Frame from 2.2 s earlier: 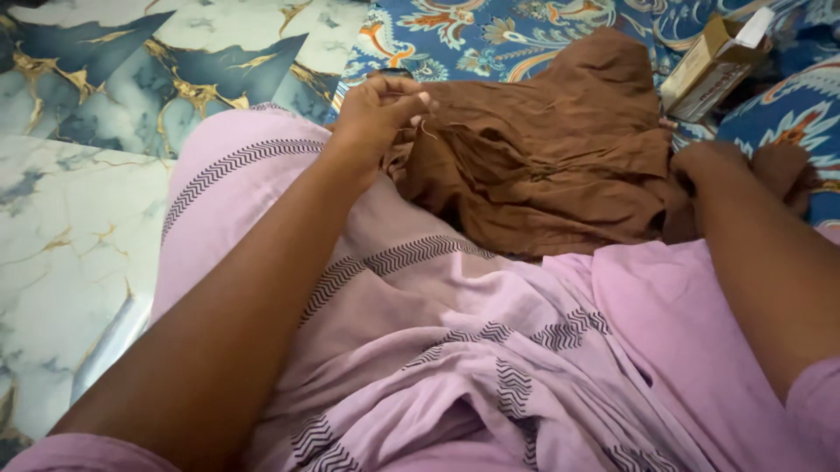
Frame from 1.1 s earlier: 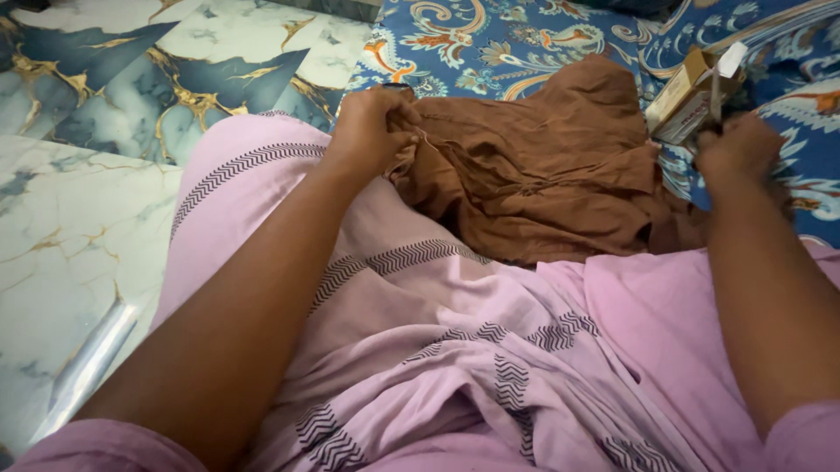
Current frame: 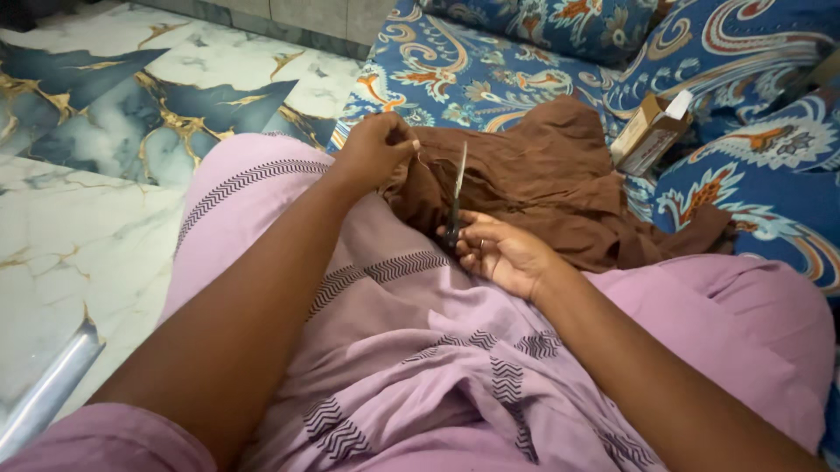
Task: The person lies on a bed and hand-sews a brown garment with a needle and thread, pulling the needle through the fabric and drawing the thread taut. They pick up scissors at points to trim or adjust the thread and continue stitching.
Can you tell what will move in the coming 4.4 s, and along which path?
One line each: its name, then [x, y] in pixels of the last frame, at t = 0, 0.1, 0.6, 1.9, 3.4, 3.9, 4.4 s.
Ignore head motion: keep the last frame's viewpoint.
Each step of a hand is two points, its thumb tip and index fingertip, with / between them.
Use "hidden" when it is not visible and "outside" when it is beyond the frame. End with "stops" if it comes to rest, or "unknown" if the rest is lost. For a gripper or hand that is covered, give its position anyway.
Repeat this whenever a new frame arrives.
black-handled scissors: [455, 203] [453, 219] [466, 233] [434, 240] [422, 221] [426, 220] [533, 196]
short piece of pink thread: [419, 157] [419, 168] [416, 171] [410, 182] hidden hidden hidden
left hand: [417, 145]/[409, 145] [418, 149]/[411, 152] [409, 160]/[406, 154] [401, 177]/[395, 171] [404, 174]/[394, 168] [403, 173]/[395, 170] [410, 151]/[407, 155]
right hand: [465, 228]/[454, 216] [463, 237]/[452, 227] [468, 249]/[460, 247] [462, 233]/[416, 255] [437, 204]/[402, 221] [445, 205]/[412, 224] [521, 207]/[522, 214]

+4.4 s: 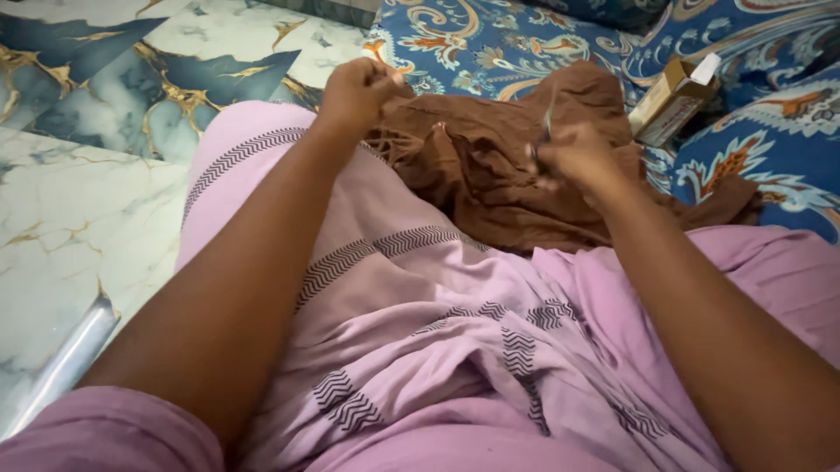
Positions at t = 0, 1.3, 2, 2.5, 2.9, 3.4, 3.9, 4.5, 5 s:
black-handled scissors: [545, 134] [572, 170] stops
sewing needle: hidden [437, 109] [477, 121] hidden hidden hidden hidden [489, 135] [497, 137]
short piece of pink thread: hidden [454, 122] [482, 125] [470, 106] hidden hidden hidden [458, 127] [489, 132]
left hand: [401, 79]/[398, 86] [427, 86]/[428, 94] [474, 110]/[458, 147] [448, 102]/[445, 114] [427, 95]/[429, 110] [436, 82]/[426, 100] [450, 80]/[438, 105] [452, 72]/[460, 80] [489, 127]/[484, 110]
right hand: [531, 151]/[532, 161] [485, 139]/[485, 131] [497, 139]/[495, 126] [492, 145]/[492, 139] [484, 141]/[489, 135] [498, 128]/[484, 132] [481, 152]/[464, 146] [497, 149]/[488, 149] [507, 149]/[507, 139]

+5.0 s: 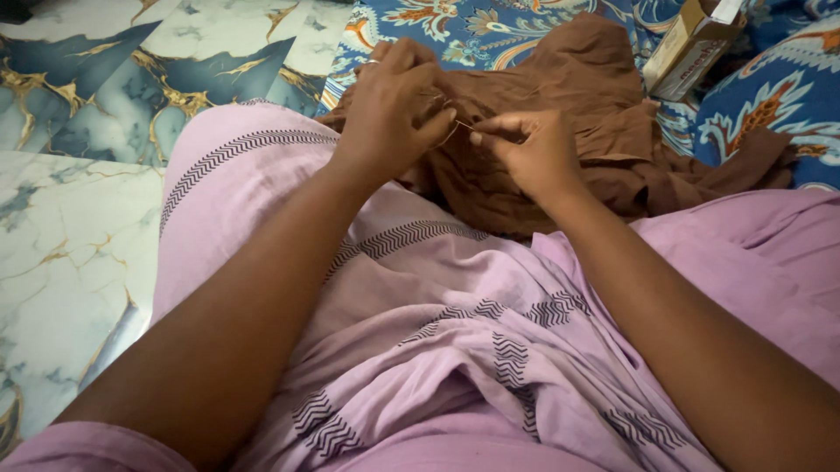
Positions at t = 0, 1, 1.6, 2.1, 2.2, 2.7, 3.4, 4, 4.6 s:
pink thread spool: hidden hidden hidden hidden hidden hidden hidden outside [478, 90]
sewing needle: [466, 126] [472, 122] [493, 114] [531, 114] [537, 114] [561, 115] hidden hidden hidden
left hand: [448, 118]/[439, 98] [427, 93]/[417, 87] [235, 43]/[202, 38] outside [439, 35]/[431, 3] [493, 146]/[477, 103] [491, 138]/[474, 94] [498, 78]/[463, 26] [492, 98]/[477, 99]
right hand: [478, 139]/[479, 127] [487, 132]/[484, 122] [504, 122]/[504, 112] [554, 94]/[558, 88] [556, 110]/[561, 104] [571, 122]/[572, 125] [654, 70]/[648, 61] outside [509, 75]/[502, 86]

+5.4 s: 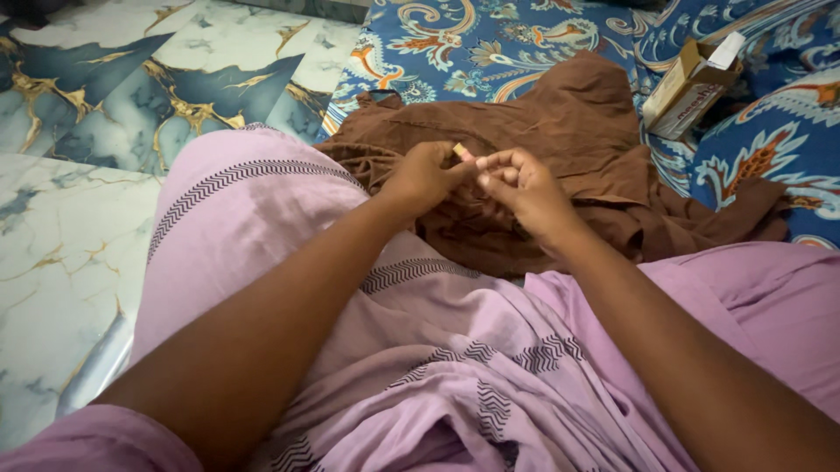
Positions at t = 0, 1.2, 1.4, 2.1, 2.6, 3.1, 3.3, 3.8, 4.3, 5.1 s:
pink thread spool: [466, 156] [459, 181] [470, 176] [461, 186] [455, 174] [462, 173] [459, 179] [456, 173] [446, 171] [450, 143]
left hand: [478, 164]/[472, 176] [453, 168]/[445, 164] [460, 179]/[447, 175] [452, 178]/[447, 171] [461, 179]/[455, 172] [454, 173]/[455, 174] [451, 180]/[450, 175] [445, 165]/[438, 165] [435, 151]/[435, 161] [437, 146]/[435, 137]
right hand: [484, 178]/[483, 167] [477, 170]/[471, 168] [479, 170]/[472, 169] [477, 173]/[472, 168] [474, 164]/[472, 173] [477, 167]/[470, 182] [473, 174]/[469, 181] [466, 167]/[458, 174] [470, 161]/[463, 165] [475, 136]/[462, 153]

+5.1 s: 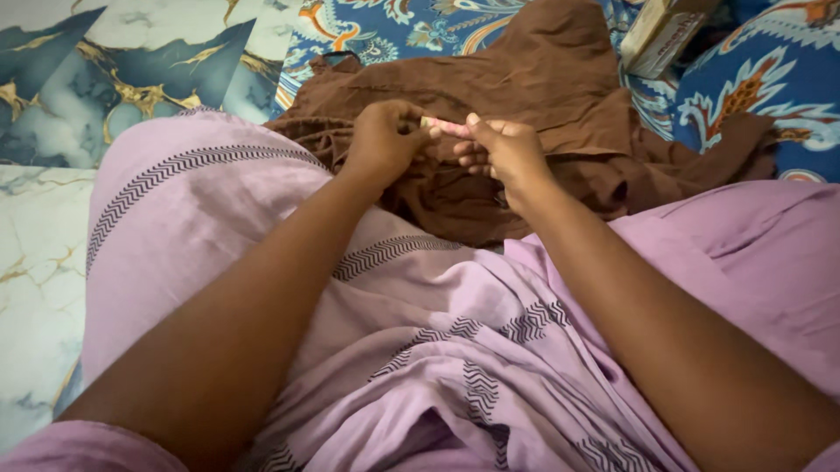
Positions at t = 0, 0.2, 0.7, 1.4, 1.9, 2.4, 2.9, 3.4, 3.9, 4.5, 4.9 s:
pink thread spool: [448, 127] [444, 118] [434, 107] [438, 121] [416, 143] [399, 144] [397, 108] [389, 112] [416, 129] [411, 125] [410, 126]
left hand: [435, 131]/[432, 122] [427, 123]/[430, 114] [427, 111]/[424, 104] [428, 116]/[435, 123] [437, 136]/[442, 140] [411, 116]/[423, 126] [411, 98]/[410, 116] [405, 110]/[393, 137] [425, 127]/[419, 142] [423, 120]/[422, 149] [425, 125]/[425, 147]
right hand: [473, 118]/[461, 136] [470, 113]/[459, 120] [451, 122]/[453, 106] [455, 121]/[451, 130] [454, 127]/[447, 135] [476, 117]/[469, 126] [482, 125]/[476, 133] [480, 140]/[483, 143] [428, 124]/[420, 119] [429, 128]/[426, 128] [433, 131]/[434, 131]

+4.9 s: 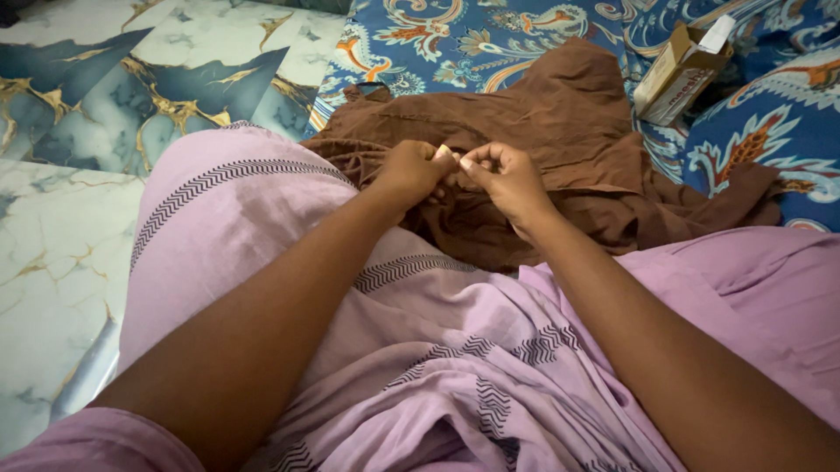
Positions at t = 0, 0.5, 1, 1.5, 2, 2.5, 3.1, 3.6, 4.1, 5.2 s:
pink thread spool: [441, 156] [441, 150] [428, 143] [412, 128] [382, 101] [380, 97] [379, 106] [375, 114] [382, 119] [429, 157]
left hand: [455, 156]/[453, 176] [453, 151]/[446, 170] [447, 144]/[439, 164] [440, 135]/[424, 150] [406, 105]/[391, 135] [394, 89]/[391, 127] [391, 105]/[397, 128] [386, 124]/[387, 129] [397, 125]/[402, 131] [435, 156]/[428, 170]
right hand: [463, 162]/[463, 163] [465, 163]/[467, 165] [468, 164]/[469, 166] [472, 165]/[473, 166] [498, 158]/[502, 161] [516, 162]/[520, 164] [527, 160]/[531, 165] [544, 154]/[548, 161] [552, 180]/[568, 175] [438, 180]/[444, 152]

